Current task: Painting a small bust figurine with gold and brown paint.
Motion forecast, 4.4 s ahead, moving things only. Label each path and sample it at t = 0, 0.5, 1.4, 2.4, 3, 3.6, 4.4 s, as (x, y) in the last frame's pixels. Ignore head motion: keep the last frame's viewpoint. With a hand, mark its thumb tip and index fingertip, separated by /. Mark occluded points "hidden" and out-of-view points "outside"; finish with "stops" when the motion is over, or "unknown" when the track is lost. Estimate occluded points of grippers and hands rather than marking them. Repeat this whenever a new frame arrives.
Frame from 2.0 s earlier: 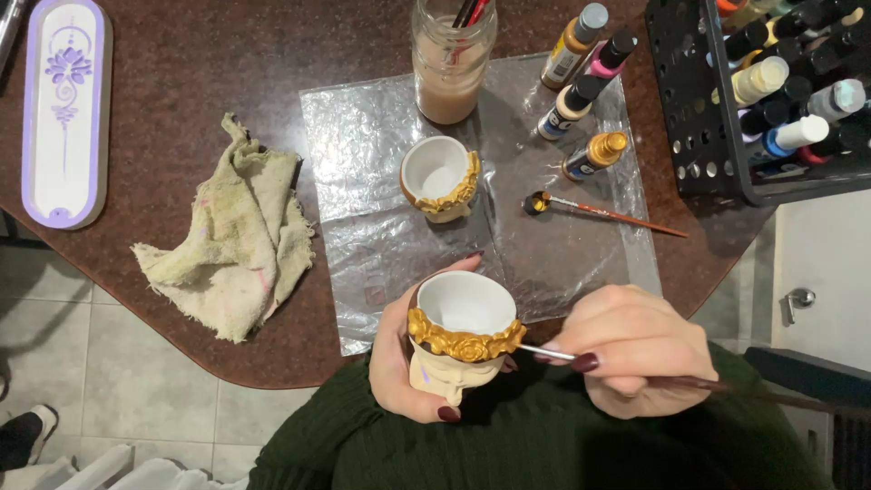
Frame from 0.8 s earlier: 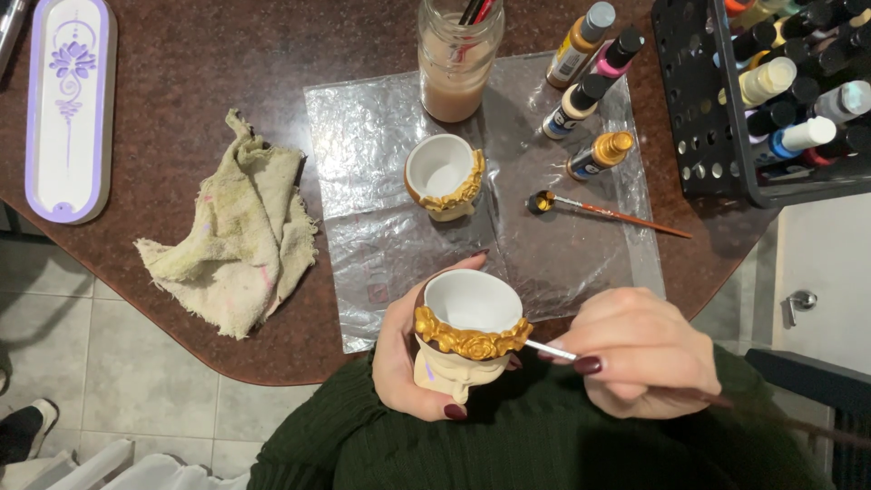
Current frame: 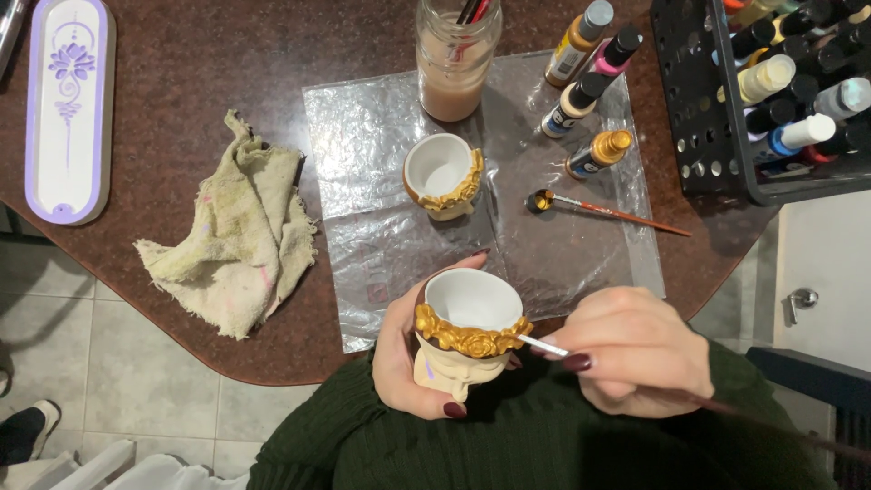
girl bust figurine with brown hair and gold flower crown: (470, 336) (468, 336) (458, 328) (457, 331) (454, 329) (452, 325) (444, 324)
long thin paintbrush with dark maroon handle: (697, 400) (696, 390) (665, 264) (682, 239) (689, 245) (679, 275) (691, 282)
left hand: (451, 403)/(476, 259) (446, 400)/(478, 259) (415, 376)/(494, 268) (410, 375)/(497, 274) (412, 378)/(489, 267) (426, 390)/(472, 255) (439, 394)/(450, 245)
right hand: (588, 383)/(589, 354) (601, 382)/(592, 346) (630, 290)/(602, 279) (577, 304)/(556, 288) (617, 284)/(591, 261) (590, 298)/(571, 282) (628, 300)/(607, 280)

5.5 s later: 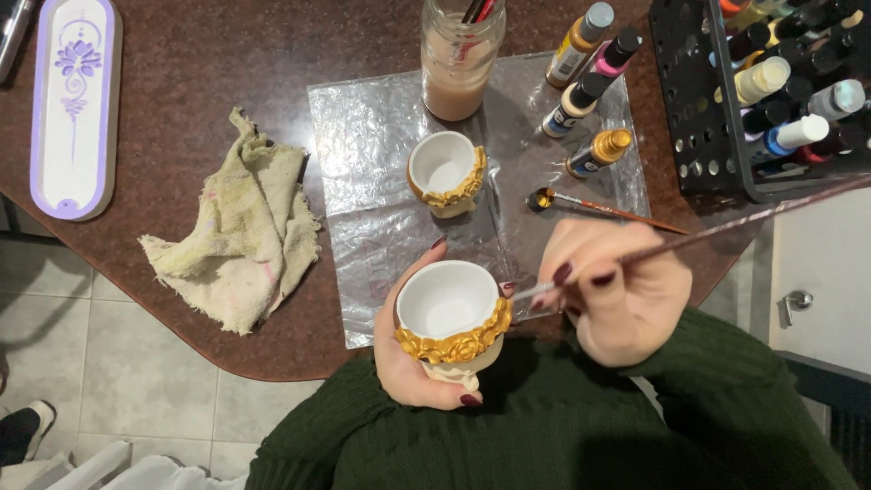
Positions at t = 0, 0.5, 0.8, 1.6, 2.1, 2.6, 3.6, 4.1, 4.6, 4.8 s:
girl bust figurine with brown hair and gold flower crown: (452, 323) (430, 285) (419, 270) (463, 322) (472, 360) (485, 362) (481, 350) stops
long thin paintbrush with dark maroon handle: (687, 240) (706, 240) (688, 225) (754, 199) (758, 119) (713, 94) (635, 254) (630, 256) stops
left hand: (462, 397)/(440, 250) (398, 330)/(463, 249) (359, 287)/(453, 241) (465, 313)/(421, 289) (459, 356)/(456, 352) (473, 373)/(486, 383) (470, 354)/(485, 358) stops
right hand: (601, 273)/(577, 267) (680, 250)/(659, 239) (670, 231)/(649, 226) (773, 199)/(724, 195) (699, 111)/(688, 129) (628, 109)/(632, 119) (570, 294)/(567, 286) (564, 297)/(559, 292) stops

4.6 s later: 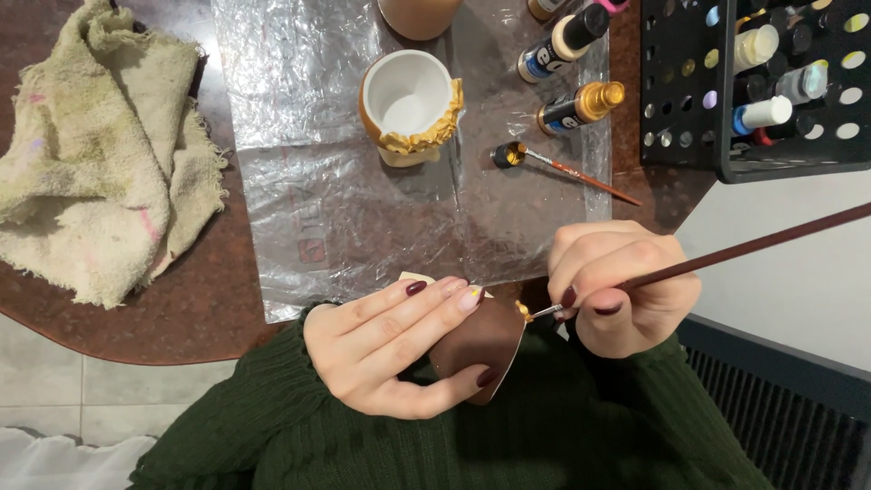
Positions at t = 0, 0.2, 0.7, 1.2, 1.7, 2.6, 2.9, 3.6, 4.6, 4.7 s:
long thin paintbrush with dark maroon handle: (701, 261) (700, 261) (698, 263) (699, 259) (701, 278) (701, 294) (699, 294) (702, 304) (691, 390) (691, 392)
left hand: (455, 345)/(482, 357) (458, 346)/(482, 356) (458, 347)/(482, 358) (459, 348)/(487, 360) (462, 350)/(487, 360) (463, 352)/(487, 360) (463, 351)/(485, 359) (463, 353)/(485, 359) (443, 332)/(461, 322) (443, 332)/(461, 322)
right hand: (610, 307)/(579, 286) (609, 307)/(578, 286) (607, 305)/(579, 281) (609, 303)/(580, 279) (628, 305)/(599, 280) (628, 315)/(600, 294) (626, 317)/(596, 295) (638, 323)/(602, 300) (636, 394)/(601, 324) (637, 392)/(600, 325)

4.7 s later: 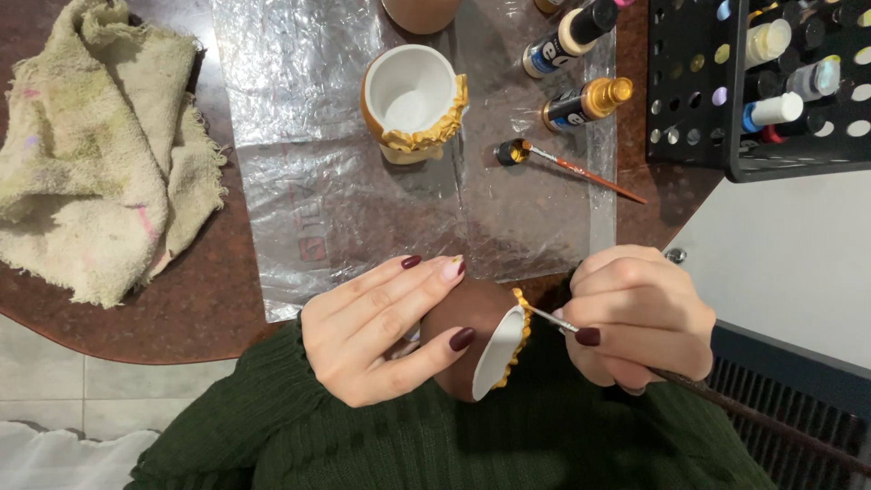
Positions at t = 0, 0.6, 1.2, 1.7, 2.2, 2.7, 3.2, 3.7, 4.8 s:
long thin paintbrush with dark maroon handle: (694, 389) (693, 387) (688, 391) (685, 391) (685, 390) (703, 389) (673, 403) (665, 404) (656, 402)
left hand: (441, 328)/(459, 319) (438, 328)/(455, 318) (451, 333)/(459, 327) (452, 334)/(459, 329) (446, 333)/(453, 326) (435, 330)/(452, 315) (438, 311)/(430, 286) (444, 312)/(429, 279) (439, 308)/(424, 276)
right hand: (638, 390)/(601, 321) (638, 393)/(594, 322) (613, 377)/(573, 310) (614, 377)/(577, 318) (621, 390)/(587, 320) (659, 391)/(617, 323) (625, 398)/(607, 330) (605, 391)/(589, 327) (597, 389)/(588, 326)

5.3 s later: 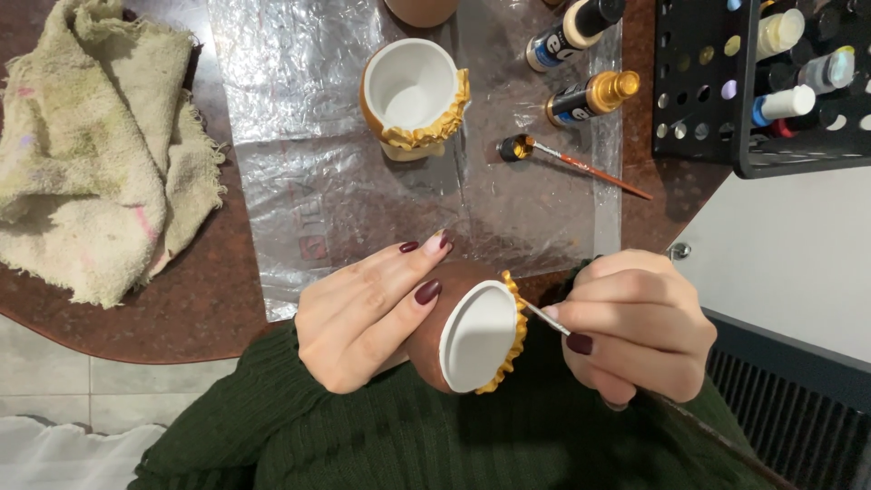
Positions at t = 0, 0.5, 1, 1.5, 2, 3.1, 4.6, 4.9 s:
long thin paintbrush with dark maroon handle: (663, 402) (662, 407) (678, 406) (693, 404) (686, 412) (703, 268) stops
left hand: (440, 307)/(426, 276) (437, 307)/(428, 282) (436, 302)/(426, 282) (431, 295)/(425, 277) (430, 297)/(428, 281) (426, 316)/(445, 298) stops
right hand: (616, 399)/(607, 330) (613, 401)/(595, 335) (625, 391)/(602, 328) (623, 393)/(586, 327) (617, 395)/(581, 327) (617, 306)/(586, 292) (600, 306)/(577, 287) (602, 302)/(578, 283)

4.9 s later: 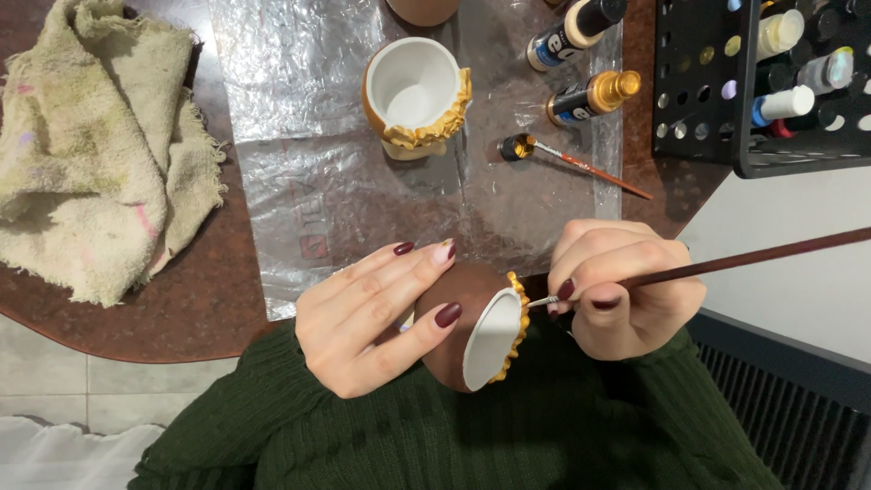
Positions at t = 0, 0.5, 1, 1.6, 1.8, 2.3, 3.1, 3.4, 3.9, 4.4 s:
girl bust figurine with brown hair and gold flower crown: (468, 325) (469, 328) (398, 299) (371, 285) (374, 300) (410, 268) (404, 286) (425, 302) (406, 332) (403, 291)
long thin paintbrush with dark maroon handle: (701, 268) (725, 291) (795, 316) outside outside (819, 27) (706, 276) (711, 343) (722, 341) (676, 345)
left hand: (427, 320)/(450, 299) (430, 313)/(440, 295) (353, 365)/(445, 263) (280, 290)/(437, 255) (293, 294)/(444, 256) (344, 297)/(440, 240) (328, 266)/(480, 281) (349, 293)/(484, 274) (443, 381)/(331, 264) (427, 347)/(395, 237)
right hand: (603, 297)/(579, 279) (667, 300)/(640, 264) (768, 325)/(753, 277) (831, 161)/(834, 153) (754, 34)/(740, 57) (682, 44)/(691, 60) (630, 293)/(617, 273) (589, 349)/(588, 306) (650, 325)/(660, 292) (579, 317)/(614, 282)

